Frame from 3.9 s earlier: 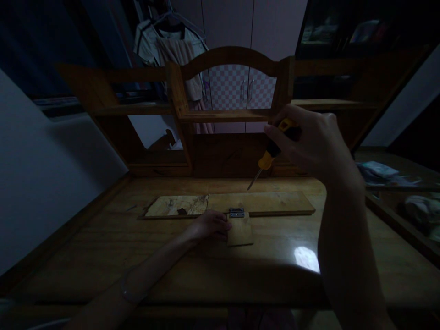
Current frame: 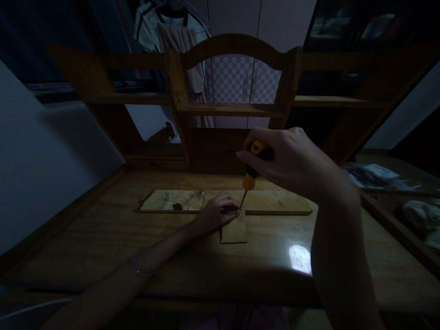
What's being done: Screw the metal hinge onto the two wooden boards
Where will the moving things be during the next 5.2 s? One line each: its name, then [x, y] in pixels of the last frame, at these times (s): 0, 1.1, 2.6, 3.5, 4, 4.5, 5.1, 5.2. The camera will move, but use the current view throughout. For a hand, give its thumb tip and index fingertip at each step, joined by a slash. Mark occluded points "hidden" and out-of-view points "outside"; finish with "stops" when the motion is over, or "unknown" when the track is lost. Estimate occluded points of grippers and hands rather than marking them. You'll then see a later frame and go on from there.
yellow and black screwdriver: [251, 174] [252, 172] [249, 174] [245, 176] stops
right hand: [244, 156]/[248, 155] [248, 151]/[251, 152] [242, 154]/[246, 154] [242, 160]/[238, 152] [231, 160]/[239, 149] [235, 156]/[235, 154] [239, 154]/[239, 151] [237, 155]/[239, 149]

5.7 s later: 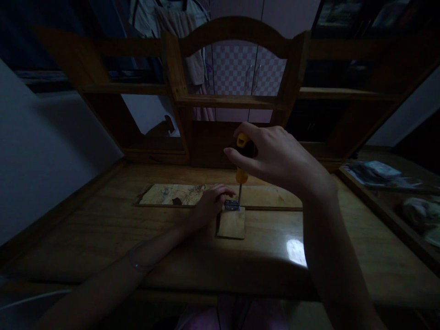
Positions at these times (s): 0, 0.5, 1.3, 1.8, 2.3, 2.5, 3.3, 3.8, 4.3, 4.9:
left hand: [224, 196]/[235, 196] [226, 197]/[235, 197] [226, 199]/[237, 200] [238, 205]/[238, 201] [241, 245]/[247, 189] [242, 245]/[248, 193] [244, 240]/[247, 195] [247, 239]/[246, 205] [248, 237]/[247, 201] [252, 238]/[247, 207]
right hand: [234, 150]/[238, 142] [241, 151]/[241, 139] [245, 151]/[243, 140] [248, 150]/[246, 142] [249, 150]/[248, 143] [250, 151]/[248, 142] [250, 152]/[246, 142] [239, 154]/[237, 147] [239, 153]/[237, 144] [233, 156]/[230, 143]

